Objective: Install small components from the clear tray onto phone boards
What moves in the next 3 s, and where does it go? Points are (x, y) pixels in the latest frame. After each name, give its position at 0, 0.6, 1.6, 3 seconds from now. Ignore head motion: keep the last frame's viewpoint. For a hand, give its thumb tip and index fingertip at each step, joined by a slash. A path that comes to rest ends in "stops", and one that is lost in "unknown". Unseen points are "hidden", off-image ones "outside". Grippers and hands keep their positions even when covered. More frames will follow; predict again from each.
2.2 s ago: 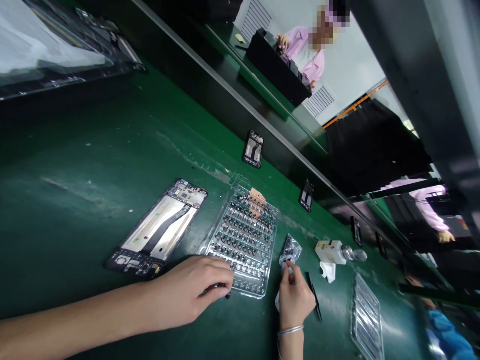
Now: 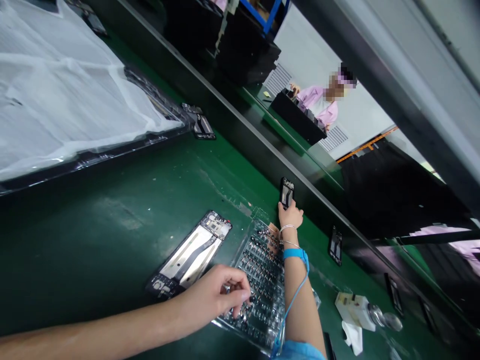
open phone assembly with black flex cable: (287, 194) (256, 293) (261, 357) (248, 358)
small black camera component: (250, 297) (249, 288) (260, 295) hidden
left hand: (254, 294)/(247, 307) (257, 283)/(245, 294) (245, 313)/(254, 310) (248, 326)/(254, 324)
right hand: (285, 201)/(292, 200) (270, 317)/(282, 286) (258, 323)/(254, 303) (256, 324)/(254, 342)

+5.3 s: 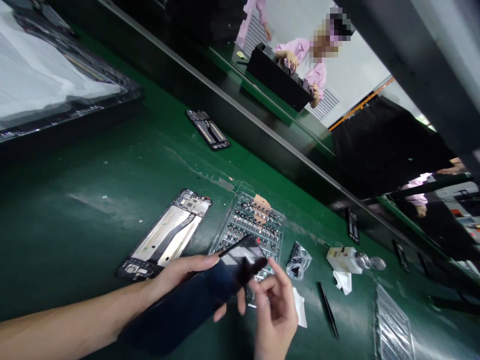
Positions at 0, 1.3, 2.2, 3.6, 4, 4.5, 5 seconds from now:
open phone assembly with black flex cable: (197, 298) (296, 186) stops
right hand: (255, 296)/(265, 269) (263, 249)/(265, 252) (262, 273)/(262, 281) (300, 281)/(299, 276) (295, 276)/(293, 272) (265, 286)/(263, 284) (240, 292)/(236, 290)

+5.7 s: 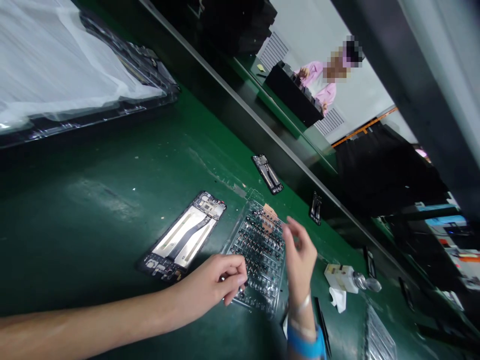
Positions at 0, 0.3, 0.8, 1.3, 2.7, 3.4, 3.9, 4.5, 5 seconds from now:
open phone assembly with black flex cable: (267, 174) (267, 174) (274, 173) (264, 206) (239, 308) (249, 321) (245, 328) (239, 331) (233, 330)
small black camera component: (244, 286) (245, 284) (246, 283) (247, 279) (243, 285) (246, 277) (253, 274) hidden hidden
left hand: (249, 277)/(240, 290) (250, 277)/(239, 291) (250, 275)/(240, 287) (250, 270)/(242, 283) (245, 277)/(238, 289) (245, 272)/(245, 284) (242, 286)/(249, 285) (241, 298)/(250, 288) (240, 302)/(246, 291)
right hand: (283, 231)/(285, 220) (274, 192)/(286, 184) (278, 189)/(287, 178) (276, 231)/(288, 218) (255, 309)/(251, 296) (264, 284)/(261, 274) (255, 293)/(254, 284) (254, 291)/(252, 285) (249, 289)/(249, 287)

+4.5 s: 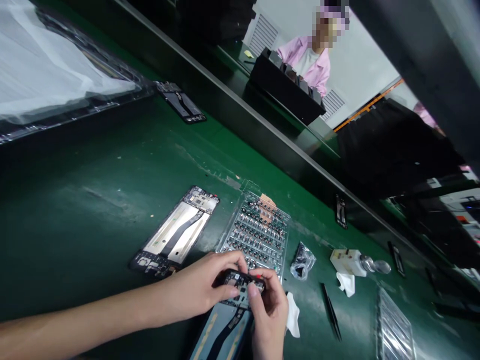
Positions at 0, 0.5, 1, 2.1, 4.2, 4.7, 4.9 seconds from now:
open phone assembly with black flex cable: (225, 322) (221, 321) (220, 322) (242, 310) (327, 200) stops
left hand: (237, 288)/(246, 278) (237, 293)/(243, 281) (239, 285)/(242, 283) (220, 333)/(274, 289) unknown
right hand: (251, 281)/(251, 275) (247, 279)/(247, 277) (247, 279)/(245, 278) (282, 283)/(282, 266) (297, 228)/(296, 227) unknown

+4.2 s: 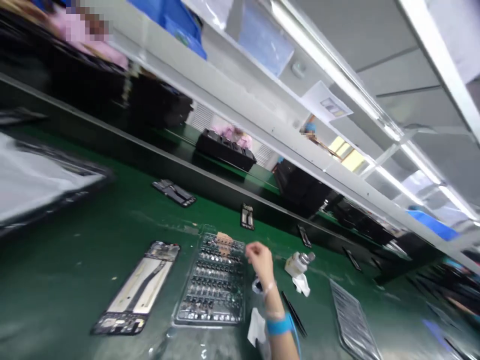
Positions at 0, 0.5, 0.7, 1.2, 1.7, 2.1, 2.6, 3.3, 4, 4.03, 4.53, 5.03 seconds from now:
small black camera component: hidden hidden hidden hidden (215, 293) (211, 296) (213, 296) (213, 303) (214, 294) (214, 294) (213, 288) (211, 285)

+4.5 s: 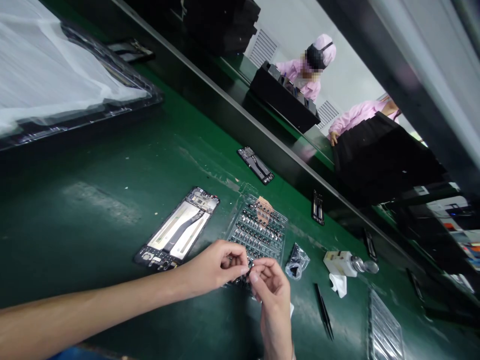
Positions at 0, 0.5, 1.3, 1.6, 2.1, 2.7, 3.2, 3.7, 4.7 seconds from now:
open phone assembly with black flex cable: (256, 165) (256, 165) (277, 164) (254, 276) (258, 319) (246, 330) (243, 320) (252, 299) (235, 295)
small black camera component: (250, 268) (248, 266) (246, 237) (246, 245) (248, 267) (249, 261) hidden hidden hidden
left hand: (252, 271)/(245, 278) (252, 264)/(244, 269) (250, 234)/(243, 242) (252, 241)/(243, 248) (256, 266)/(244, 268) (244, 254)/(250, 262) (239, 269)/(252, 277) (252, 269)/(253, 256) (243, 273)/(241, 277)
right hand: (254, 270)/(255, 264) (278, 204)/(282, 198) (279, 188)/(296, 175) (265, 294)/(286, 270) (295, 289)/(286, 277) (264, 269)/(256, 264) (259, 273)/(247, 267) (266, 270)/(255, 263) (248, 272)/(251, 288)

